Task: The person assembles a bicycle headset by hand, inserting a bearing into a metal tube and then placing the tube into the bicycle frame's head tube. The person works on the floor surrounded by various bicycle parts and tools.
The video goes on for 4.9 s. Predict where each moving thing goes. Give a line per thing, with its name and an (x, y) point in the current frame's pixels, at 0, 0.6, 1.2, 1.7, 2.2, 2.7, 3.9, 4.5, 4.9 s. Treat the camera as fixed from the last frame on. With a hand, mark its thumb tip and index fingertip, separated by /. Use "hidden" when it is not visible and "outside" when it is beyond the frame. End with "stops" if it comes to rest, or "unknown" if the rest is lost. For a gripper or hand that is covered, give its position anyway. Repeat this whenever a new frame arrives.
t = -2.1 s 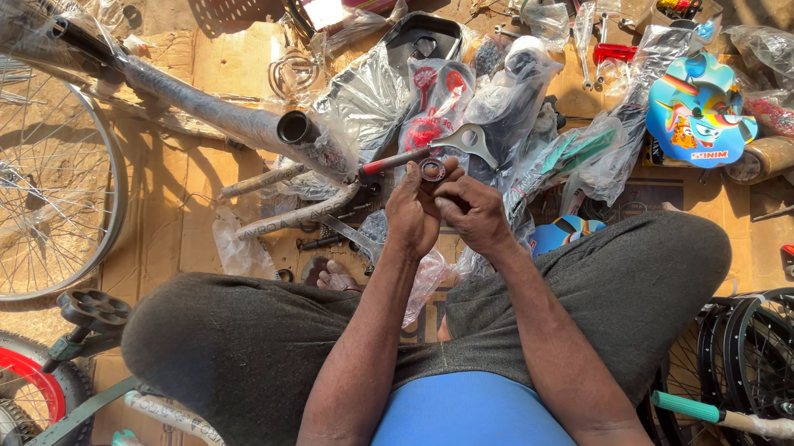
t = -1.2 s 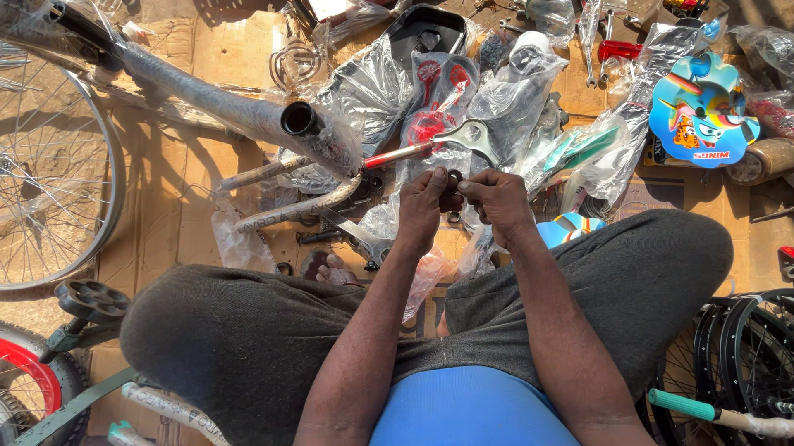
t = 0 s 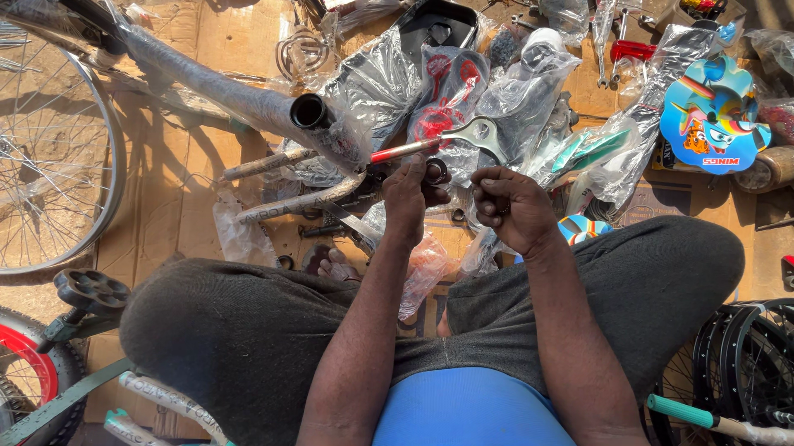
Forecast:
dark metal headset cup: (481, 195) (479, 195) (480, 173) (479, 175) (462, 180) (461, 175) (448, 175) (437, 176) (436, 179)
small metal bearing ring: (434, 171) (408, 176) (421, 170) (428, 206) (424, 208) (437, 165) (444, 175) hidden hidden
left hand: (416, 155)/(436, 155) (393, 157)/(410, 172) (404, 156)/(422, 170) (423, 188)/(428, 207) (418, 190)/(426, 207) (423, 159)/(438, 170) (434, 165)/(444, 177) (419, 167)/(435, 175) (415, 170)/(433, 177)
right hand: (489, 181)/(478, 178) (496, 172)/(482, 173) (496, 173)/(487, 158) (495, 169)/(485, 161) (479, 177)/(469, 164) (480, 174)/(470, 161) (462, 175)/(461, 166) (446, 191)/(453, 168) (439, 195)/(446, 169)

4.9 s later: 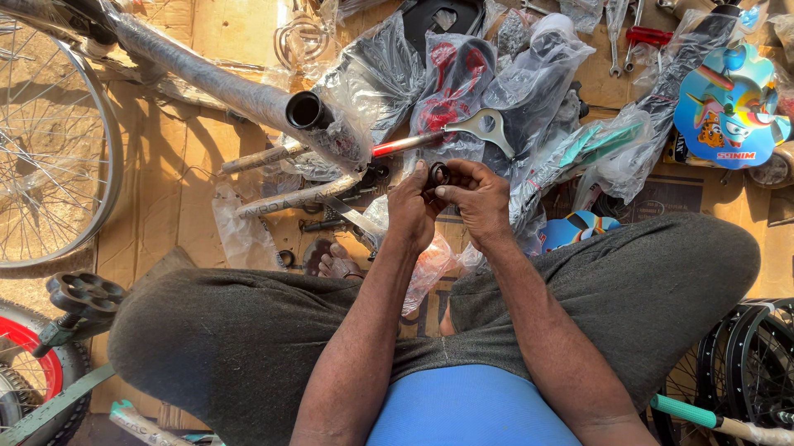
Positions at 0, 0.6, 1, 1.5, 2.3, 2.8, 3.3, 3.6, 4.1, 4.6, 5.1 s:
right hand: (441, 191)/(448, 165) (439, 193)/(445, 172) (432, 195)/(446, 171) (465, 182)/(468, 166) (442, 191)/(439, 184) (441, 190)/(449, 173) (440, 193)/(447, 167) (439, 195)/(441, 165) (441, 192)/(441, 172) (503, 150)/(472, 148) (468, 179)/(465, 169)

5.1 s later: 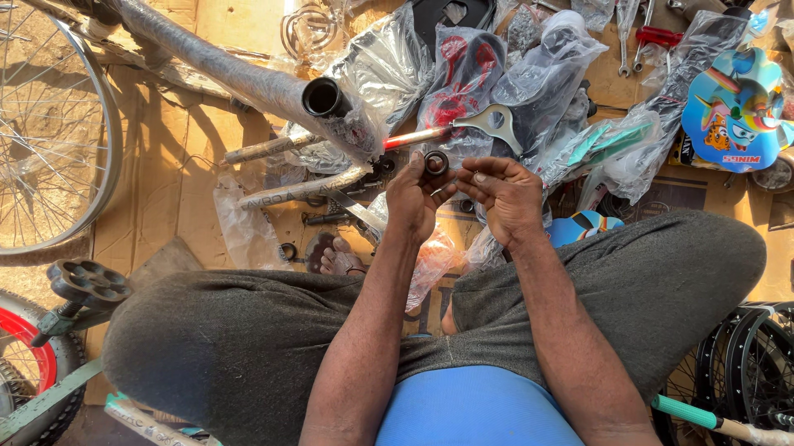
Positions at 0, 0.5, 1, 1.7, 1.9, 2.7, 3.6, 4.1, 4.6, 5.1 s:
dark metal headset cup: (435, 164) (449, 168) (446, 181) (448, 165) (446, 162) (457, 166) stops
left hand: (414, 157)/(433, 163) (433, 157)/(444, 168) (434, 164)/(442, 173) (430, 162)/(439, 165) (424, 160)/(443, 162) (442, 167)/(447, 171) (435, 159)/(455, 157) stops
right hand: (478, 173)/(476, 163) (460, 183)/(455, 178) (454, 176)/(447, 169) (458, 175)/(459, 167) (438, 199)/(440, 190) (451, 183)/(450, 165) (469, 178)/(473, 163) (457, 181)/(458, 170) (455, 180)/(454, 173) (457, 177)/(459, 158)

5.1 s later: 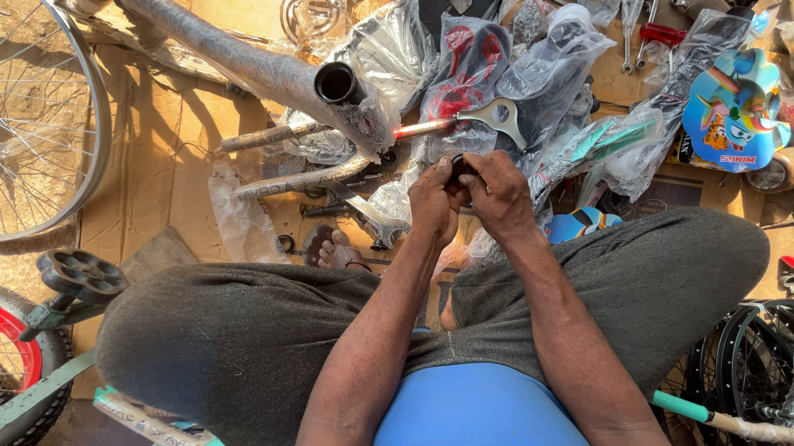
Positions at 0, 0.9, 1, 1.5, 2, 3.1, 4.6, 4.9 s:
dark metal headset cup: (460, 166) (448, 154) (446, 154) (478, 159) (451, 144) (462, 162) (472, 157) (471, 156)
left hand: (439, 162)/(455, 160) (429, 155)/(449, 156) (428, 153)/(448, 155) (471, 153)/(481, 159) (442, 143)/(455, 146) (442, 161)/(469, 155) (453, 155)/(469, 151) (452, 155)/(468, 153)
right hand: (461, 175)/(464, 155) (465, 181)/(467, 169) (462, 181)/(464, 167) (492, 147)/(469, 157) (478, 192)/(468, 189) (448, 198)/(445, 193) (472, 171)/(468, 162) (471, 170)/(467, 162)

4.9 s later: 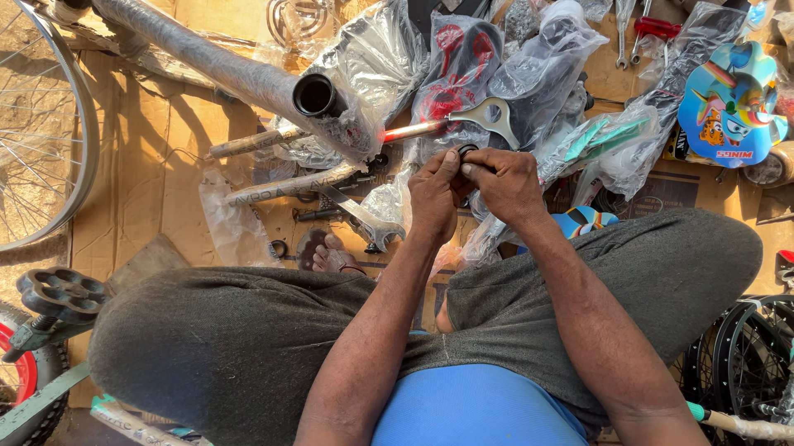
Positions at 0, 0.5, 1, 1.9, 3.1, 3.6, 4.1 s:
dark metal headset cup: (468, 155) (468, 156) (463, 153) (462, 155) (419, 130) (433, 127) (411, 121)
pinkish clear plastic bag of small parts: (447, 258) (447, 258) (447, 258) (447, 258) (447, 258) (447, 258) (415, 258)
long teal part in plastic wrap: (593, 140) (593, 140) (593, 140) (593, 140) (588, 152) (593, 157) (598, 150)
left hand: (449, 154)/(465, 152) (449, 154)/(466, 151) (443, 152)/(460, 149) (443, 154)/(459, 149) (397, 138)/(416, 128) (419, 133)/(432, 127) (398, 126)/(412, 118)
right hand: (467, 168)/(464, 161) (470, 167)/(466, 157) (460, 173)/(462, 164) (467, 167)/(468, 141) (492, 186)/(492, 173) (469, 207)/(479, 190) (419, 242)/(419, 240)

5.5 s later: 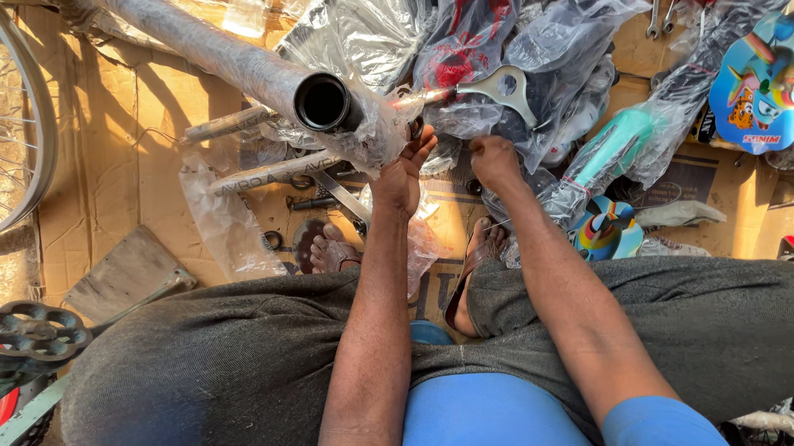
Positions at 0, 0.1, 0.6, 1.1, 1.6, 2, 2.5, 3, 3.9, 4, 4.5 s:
crumpled clear plastic bag: (426, 201) (426, 201) (426, 201) (426, 201) (425, 198) (427, 191) (354, 200) (420, 149) (448, 138) stops
left hand: (398, 133)/(413, 123) (400, 134)/(412, 124) (407, 127)/(421, 122) (407, 129)/(418, 121) (388, 125)/(402, 116) (380, 127)/(396, 115) (389, 125)/(397, 115) (353, 127)/(357, 110) (349, 130)/(355, 115) (353, 136)/(355, 121) (359, 138)/(367, 121)
right hand: (472, 164)/(469, 151) (480, 181)/(473, 164) (489, 175)/(487, 153) (509, 190)/(508, 182) (430, 206)/(436, 194) (438, 208)/(442, 205) (362, 266)/(365, 249) (456, 142)/(456, 144) (441, 182)/(443, 182) (452, 158)/(452, 171) (480, 124)/(479, 128)

